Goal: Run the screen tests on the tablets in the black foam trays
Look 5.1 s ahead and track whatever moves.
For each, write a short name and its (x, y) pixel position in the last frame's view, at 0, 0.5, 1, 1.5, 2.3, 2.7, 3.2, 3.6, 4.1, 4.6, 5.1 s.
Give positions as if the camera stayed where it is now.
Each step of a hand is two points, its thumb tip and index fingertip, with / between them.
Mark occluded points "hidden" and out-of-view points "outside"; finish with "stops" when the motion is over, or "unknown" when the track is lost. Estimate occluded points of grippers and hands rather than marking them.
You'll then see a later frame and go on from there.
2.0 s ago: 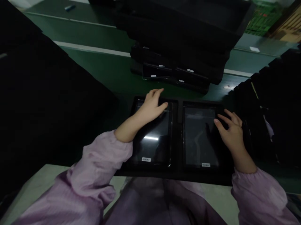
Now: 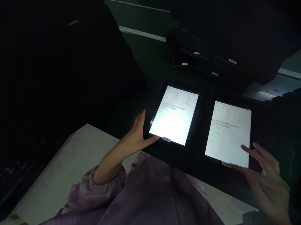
left hand: (160, 134)/(144, 109) (159, 119)/(145, 105) (153, 119)/(147, 106) (153, 123)/(148, 108) (153, 120)/(149, 109) (153, 118)/(149, 108) (154, 129)/(149, 108) stops
right hand: (240, 166)/(228, 166) (232, 168)/(223, 165) (232, 163)/(220, 160) (223, 160)/(214, 159) (230, 162)/(221, 161) (225, 161)/(215, 159) (223, 156)/(215, 151) unknown

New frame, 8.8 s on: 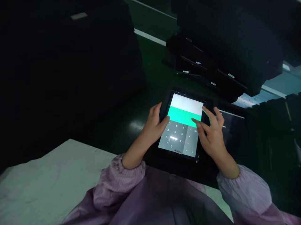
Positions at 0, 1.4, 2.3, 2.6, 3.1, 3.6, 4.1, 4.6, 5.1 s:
right hand: (198, 125)/(190, 122) (202, 123)/(195, 124) (245, 131)/(234, 124) (251, 132)/(238, 126) (222, 138)/(213, 131) (257, 132)/(237, 130) (240, 128)/(230, 122) (246, 127)/(236, 123) (235, 130)/(226, 128)

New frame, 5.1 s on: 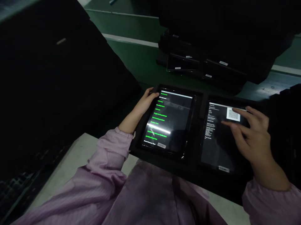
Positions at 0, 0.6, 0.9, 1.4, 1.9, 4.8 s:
right hand: (228, 125)/(219, 123) (241, 120)/(229, 117) (235, 120)/(226, 115) (241, 122)/(227, 121) (232, 124)/(220, 127) outside/(249, 130)

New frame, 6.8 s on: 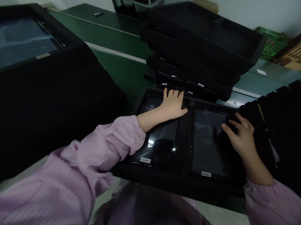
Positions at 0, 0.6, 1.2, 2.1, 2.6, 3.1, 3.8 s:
left hand: (186, 109)/(183, 92) (140, 114)/(131, 99) (148, 125)/(137, 107) (149, 119)/(138, 101) (143, 128)/(133, 109) (152, 150)/(131, 114) (143, 134)/(131, 115)
right hand: (221, 124)/(222, 122) (239, 145)/(231, 143) (233, 146)/(225, 144) (232, 146)/(225, 138) (228, 156)/(218, 155) (225, 165)/(218, 165) (221, 164)/(214, 165)

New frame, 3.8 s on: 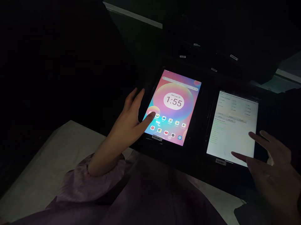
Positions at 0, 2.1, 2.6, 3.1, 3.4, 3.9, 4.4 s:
left hand: (156, 111)/(143, 88) (148, 123)/(143, 97) (147, 121)/(143, 97) (150, 119)/(143, 95) (149, 104)/(144, 96) stops
right hand: (242, 155)/(231, 154) (232, 161)/(220, 154) (241, 157)/(229, 147) (273, 128)/(262, 118) (254, 126)/(242, 125) (256, 126)/(244, 125) (239, 131)/(228, 132)

